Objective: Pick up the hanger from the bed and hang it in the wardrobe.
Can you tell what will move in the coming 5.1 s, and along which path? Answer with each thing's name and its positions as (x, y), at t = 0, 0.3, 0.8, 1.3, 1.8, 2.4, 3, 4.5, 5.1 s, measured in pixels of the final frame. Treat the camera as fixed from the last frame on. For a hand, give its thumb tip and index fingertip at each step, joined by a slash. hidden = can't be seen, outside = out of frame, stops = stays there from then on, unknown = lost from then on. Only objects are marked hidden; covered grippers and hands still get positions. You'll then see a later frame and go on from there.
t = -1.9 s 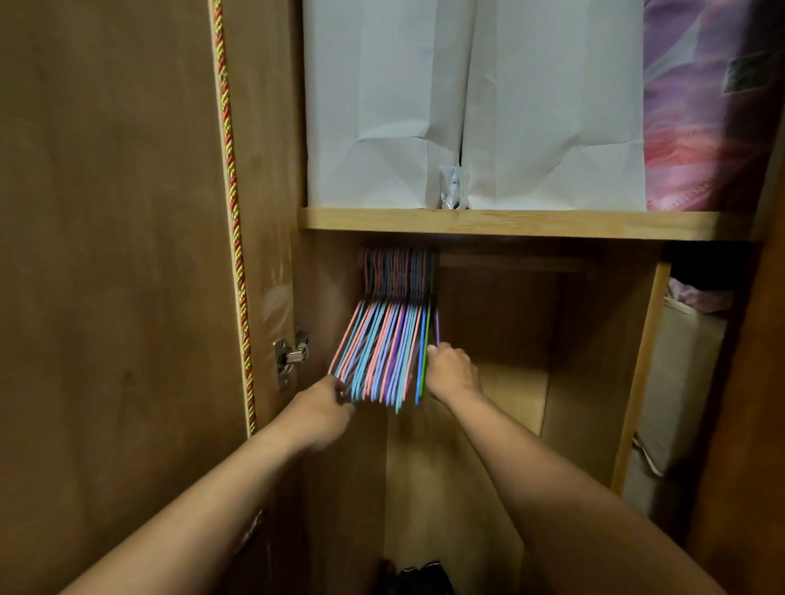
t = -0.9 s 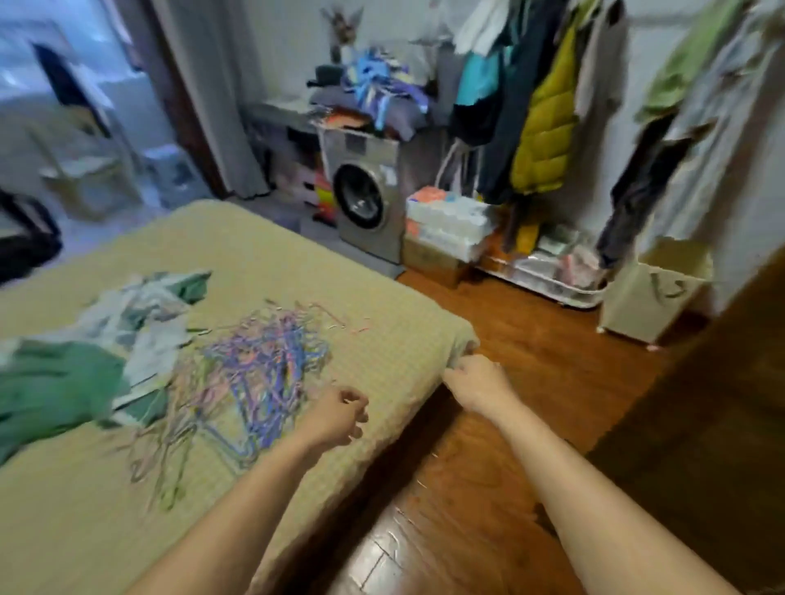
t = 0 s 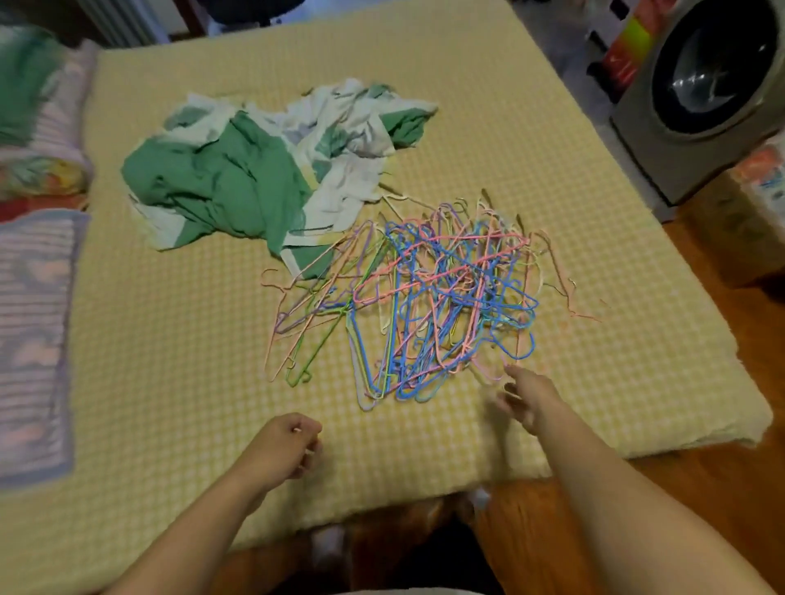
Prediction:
blue hanger: (451, 350) (459, 337) (489, 368) (493, 357) (490, 341) (331, 341) (323, 297) outside hidden
blue hanger: hidden hidden (519, 234) (519, 234) (519, 234) (467, 266) (482, 169) outside hidden
left hand: (316, 427)/(323, 438) (361, 427)/(371, 431) (384, 408)/(399, 387) (446, 410)/(433, 380) (455, 397)/(426, 347) (350, 421)/(322, 412) (350, 372)/(327, 344) outside unknown
right hand: (501, 369)/(503, 376) (505, 318)/(488, 321) (582, 290)/(550, 321) (595, 333)/(561, 352) (598, 294)/(565, 318) (510, 299)/(518, 301) (557, 214)/(545, 227) outside unknown

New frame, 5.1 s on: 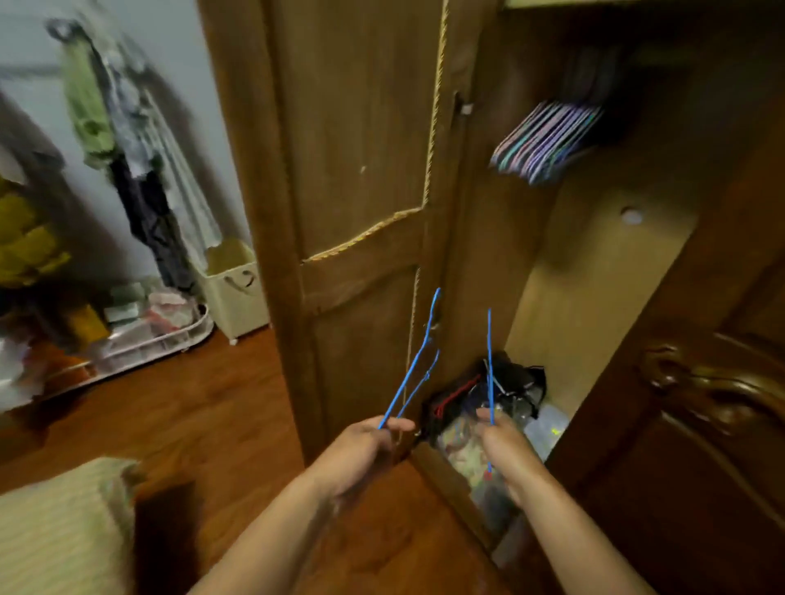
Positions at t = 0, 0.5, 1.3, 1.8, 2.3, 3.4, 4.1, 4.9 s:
blue hanger: (415, 368) (551, 168) (592, 115) (581, 118) (581, 118) hidden hidden hidden
blue hanger: (491, 380) (621, 180) (643, 128) (637, 97) (587, 119) hidden hidden hidden
left hand: (385, 458)/(413, 436) (528, 208)/(542, 221) (593, 121)/(590, 143) (556, 145)/(556, 143) (513, 147)/(511, 146) outside outside outside
right hand: (479, 432)/(473, 421) (608, 220)/(600, 214) (635, 167)/(629, 168) (631, 120)/(630, 124) (578, 134)/(579, 141) (98, 469)/(123, 481) outside outside

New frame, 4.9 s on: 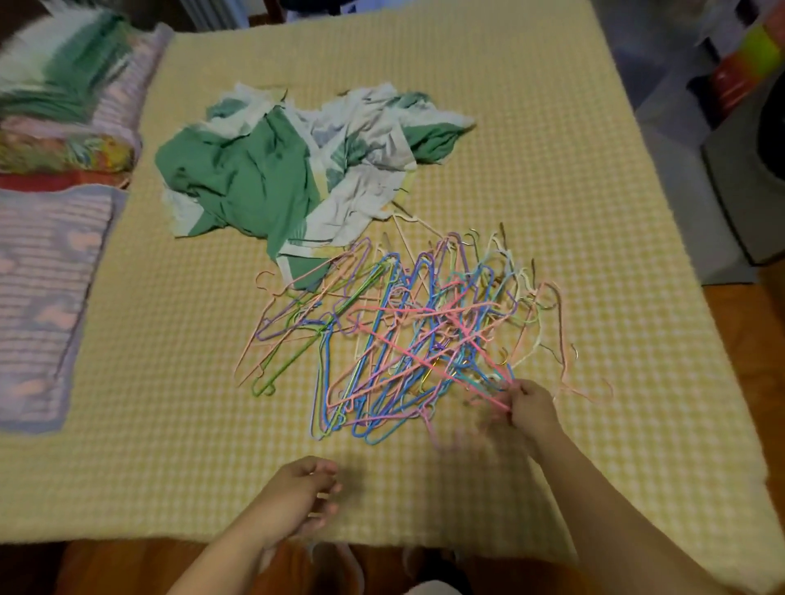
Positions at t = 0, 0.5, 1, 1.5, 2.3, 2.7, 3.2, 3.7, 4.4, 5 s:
hot pink hanger: (438, 346) (595, 315) (336, 331) (228, 442) (328, 310) (365, 338) (378, 436) outside outside hidden
light pink hanger: (399, 362) (399, 362) (399, 362) (418, 352) (506, 352) (540, 497) outside outside outside hidden
left hand: (328, 481)/(340, 475) (430, 446)/(437, 452) (359, 427)/(357, 424) (255, 540)/(254, 540) (327, 431)/(343, 379) (311, 422)/(335, 409) (322, 468)/(330, 488) outside outside unknown
right hand: (513, 395)/(503, 400) (686, 435)/(664, 425) (399, 461)/(389, 453) (469, 316)/(469, 323) (587, 410)/(578, 447) outside unknown

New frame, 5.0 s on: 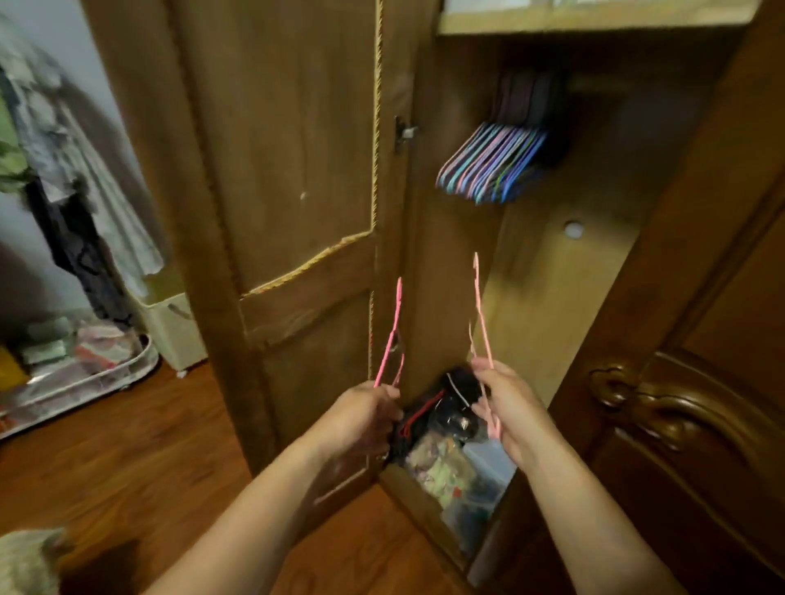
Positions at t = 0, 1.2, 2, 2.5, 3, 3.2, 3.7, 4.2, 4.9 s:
hot pink hanger: (392, 346) (541, 128) (523, 139) (522, 144) (522, 144) (522, 144) hidden hidden hidden
light pink hanger: (482, 350) (562, 156) (554, 137) (535, 142) (537, 127) (520, 155) hidden hidden hidden
left hand: (392, 406)/(402, 400) (537, 146)/(543, 156) (508, 160)/(509, 144) (455, 160)/(456, 156) (431, 177)/(433, 171) (389, 204)/(396, 200) (39, 590)/(62, 562) unknown
right hand: (476, 373)/(468, 359) (576, 175)/(561, 178) (568, 144)/(554, 148) (531, 157)/(521, 170) (523, 142)/(543, 145) (439, 167)/(444, 155) (149, 437)/(132, 467) outside outside

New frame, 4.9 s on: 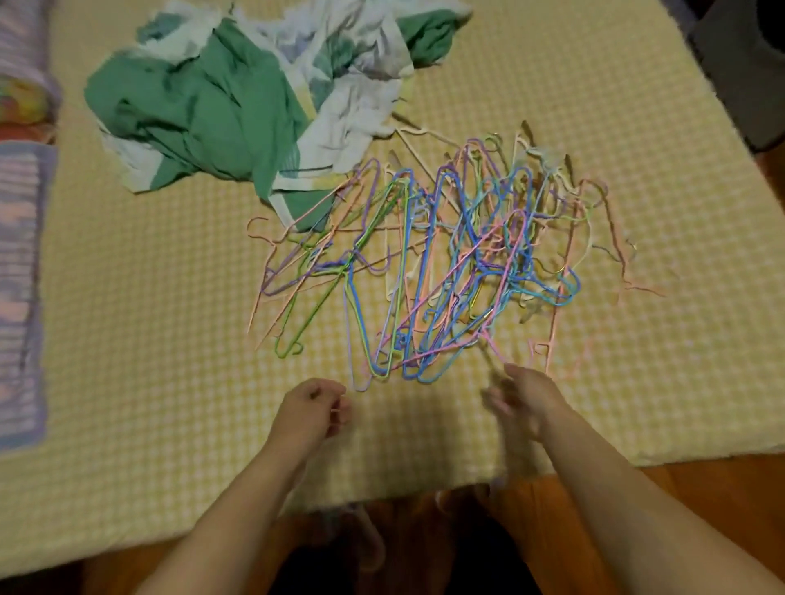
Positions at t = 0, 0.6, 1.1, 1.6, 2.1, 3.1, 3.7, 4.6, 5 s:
lilac-pink hanger: (464, 307) (496, 270) (315, 302) (167, 361) (146, 382) (163, 227) (418, 279) hidden hidden
peach hanger: (300, 255) (300, 255) (300, 255) (300, 255) (288, 264) (409, 202) outside hidden hidden
left hand: (333, 395)/(345, 396) (458, 386)/(426, 344) (300, 418)/(282, 397) (201, 441)/(191, 438) (168, 466)/(161, 457) (236, 375)/(227, 368) (417, 403)/(447, 341) unknown
right hand: (503, 373)/(504, 375) (595, 237)/(561, 262) (411, 299)/(396, 318) (275, 349)/(285, 357) (239, 338)/(256, 323) (535, 290)/(531, 283) outside unknown

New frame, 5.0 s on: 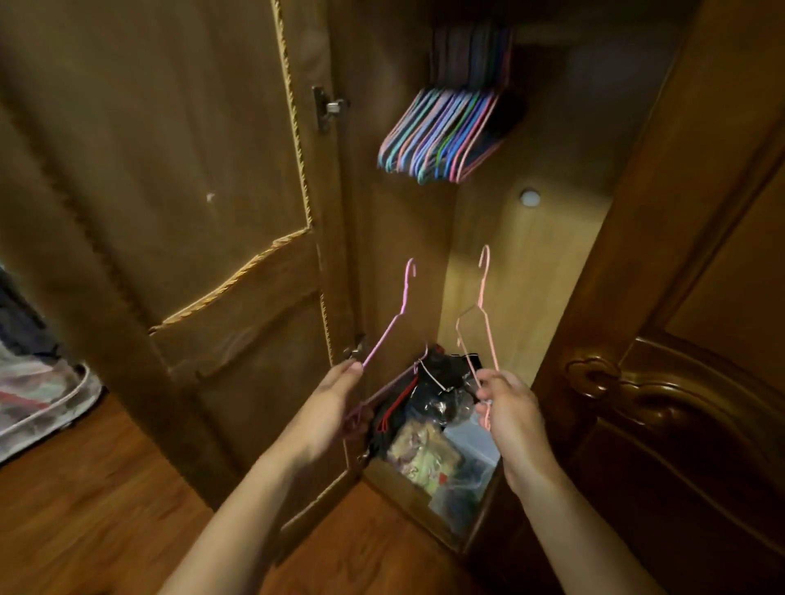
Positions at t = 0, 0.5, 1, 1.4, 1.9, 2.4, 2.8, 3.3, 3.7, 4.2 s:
lilac-pink hanger: (392, 356) (419, 207) (475, 83) (479, 97) (460, 104) (460, 104) (460, 104) hidden hidden hidden
peach hanger: (478, 343) (486, 199) (510, 135) (509, 135) (492, 86) (461, 103) (478, 91) hidden hidden hidden
left hand: (358, 363)/(365, 358) (401, 237)/(420, 210) (480, 109)/(489, 94) (486, 117)/(483, 118) (418, 140)/(427, 128) (371, 161)/(387, 149) (367, 181)/(377, 167) (135, 433)/(167, 409) unknown
right hand: (486, 381)/(471, 375) (509, 252)/(495, 254) (533, 201)/(515, 201) (533, 193)/(517, 196) (516, 119)/(510, 130) (468, 127)/(468, 144) (467, 133)/(486, 125) (205, 321)/(189, 324) outside outside

